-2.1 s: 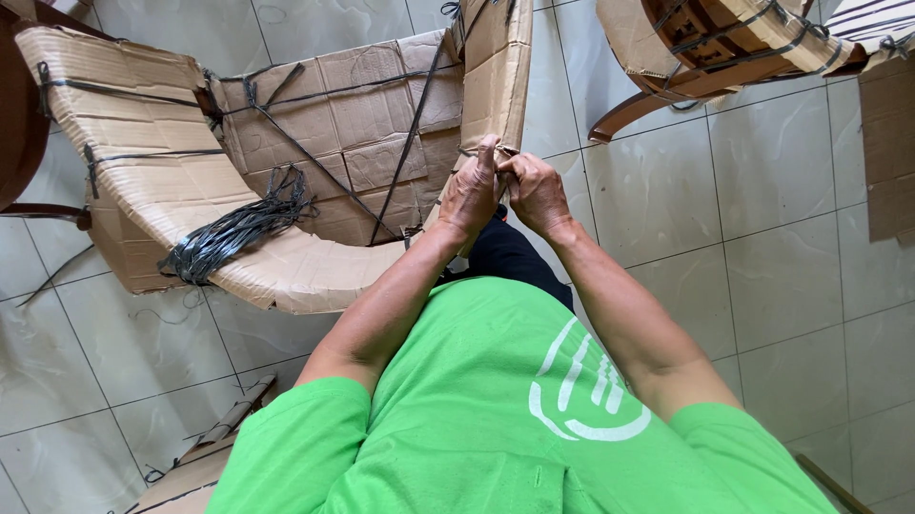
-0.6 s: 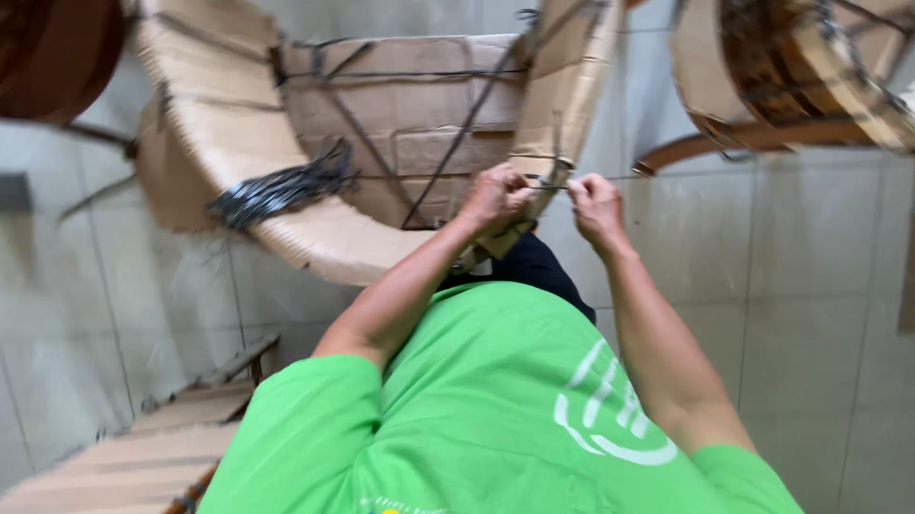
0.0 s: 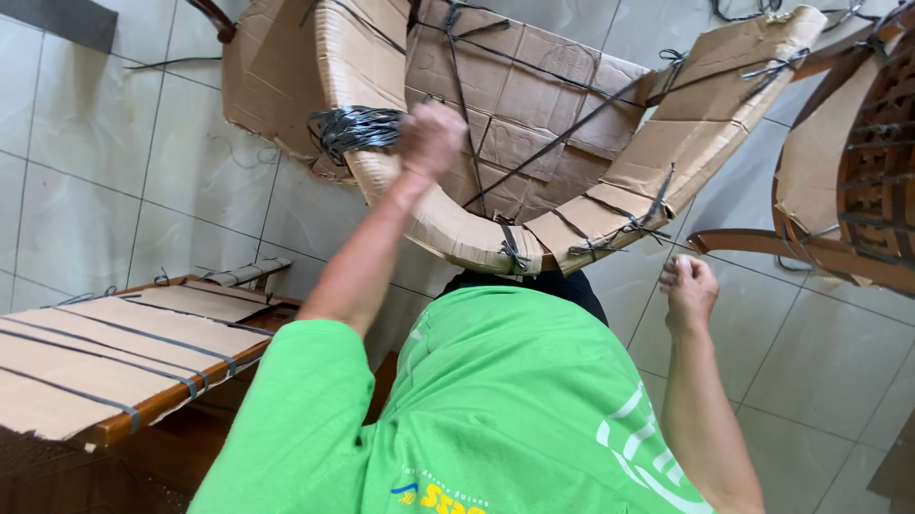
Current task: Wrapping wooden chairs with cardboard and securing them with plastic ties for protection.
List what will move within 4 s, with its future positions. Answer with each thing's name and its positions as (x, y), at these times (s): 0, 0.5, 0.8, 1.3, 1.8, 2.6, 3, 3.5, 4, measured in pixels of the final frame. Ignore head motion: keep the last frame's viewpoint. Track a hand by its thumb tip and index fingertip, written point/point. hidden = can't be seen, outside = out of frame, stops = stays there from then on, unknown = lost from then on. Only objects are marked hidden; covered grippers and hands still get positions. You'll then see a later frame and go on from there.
long black plastic tie strip: hidden hidden hidden (305, 11) (498, 103) (825, 120) (856, 174) (871, 215) (717, 279)
left hand: (456, 123)/(454, 128) (340, 94)/(340, 99) (329, 95)/(334, 93) (286, 45)/(280, 27) (472, 104)/(484, 92) (357, 82)/(351, 95) (415, 85)/(413, 58) (699, 278)/(665, 300) (610, 213)/(593, 226)
right hand: (682, 257)/(677, 257) (643, 268)/(638, 268) (641, 265)/(634, 265) (647, 269)/(641, 269) (552, 186)/(585, 129) (817, 167)/(788, 178) (856, 224)/(828, 226) (871, 254)/(844, 245) (844, 307)/(836, 300)

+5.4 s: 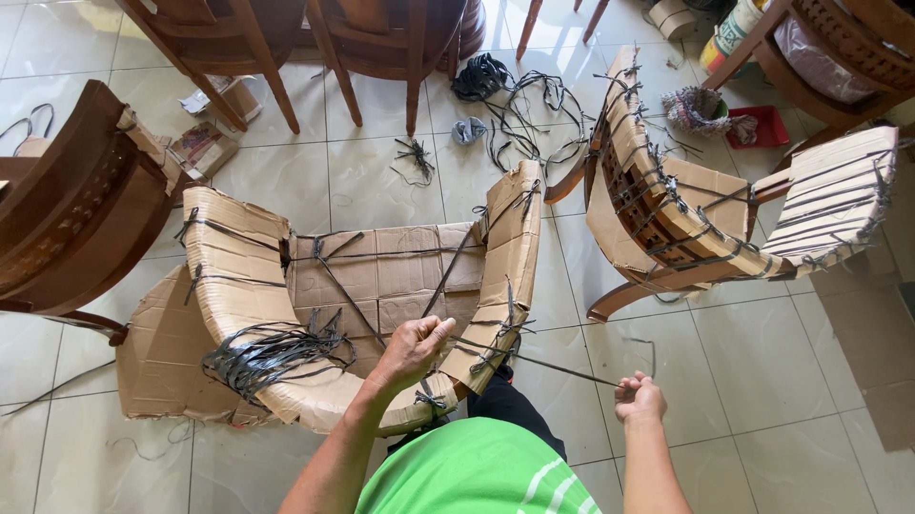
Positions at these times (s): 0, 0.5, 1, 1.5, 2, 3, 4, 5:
long black plastic tie strip: (550, 367) (541, 351) (489, 345) (489, 350) (491, 344) (490, 346) (495, 342) (497, 350)
left hand: (454, 325)/(442, 352) (466, 336)/(454, 352) (490, 356)/(480, 361) (480, 338)/(467, 371) (484, 347)/(478, 350) (480, 345)/(476, 346) (480, 341)/(475, 347) (474, 342)/(466, 355)
right hand: (652, 379)/(642, 372) (604, 383)/(597, 383) (497, 354)/(490, 326) (498, 345)/(497, 365) (499, 343)/(498, 347) (497, 348)/(500, 350) (507, 342)/(509, 354) (519, 349)/(518, 352)

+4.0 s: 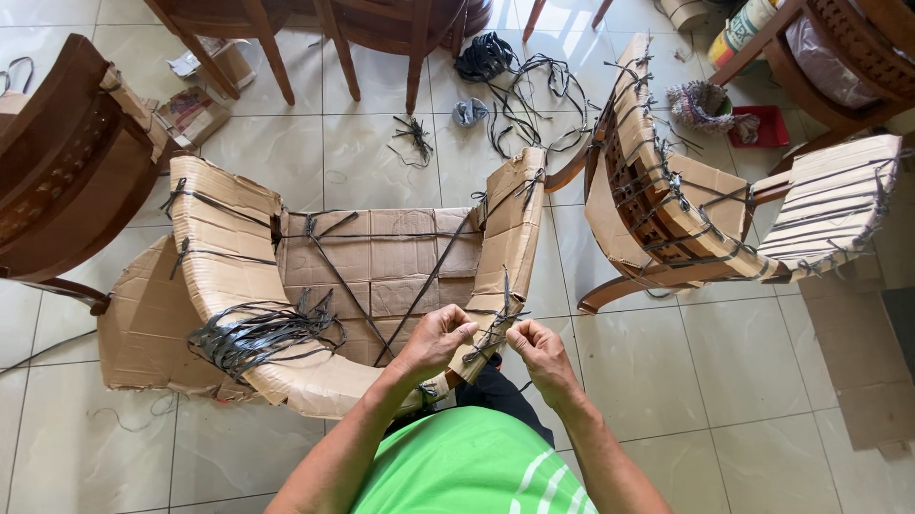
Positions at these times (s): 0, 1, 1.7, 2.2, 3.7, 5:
long black plastic tie strip: (493, 331) (495, 339) (533, 334) hidden (542, 265) (534, 255)
left hand: (478, 329)/(472, 335) (472, 329)/(462, 342) (428, 282)/(432, 290) (467, 279)/(465, 283) (534, 253)/(533, 264) (535, 256)/(537, 260)
right hand: (506, 332)/(507, 344) (517, 340)/(516, 342) (596, 312)/(598, 310) (537, 298)/(535, 301) (559, 280)/(552, 288) (543, 250)/(533, 259)

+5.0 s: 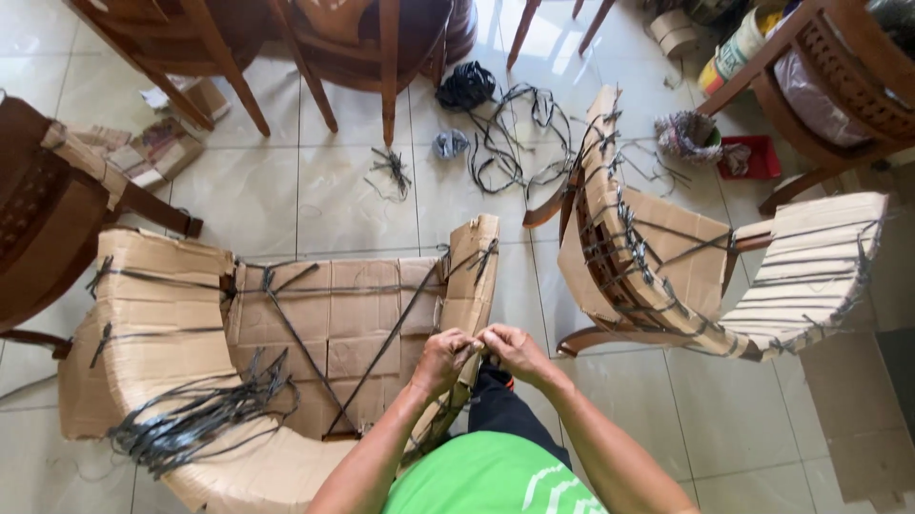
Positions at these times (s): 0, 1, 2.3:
left hand: (477, 344)/(479, 347) (487, 333)/(487, 337) (472, 322)/(470, 335)
right hand: (487, 334)/(478, 342) (497, 335)/(496, 348) (479, 337)/(488, 324)

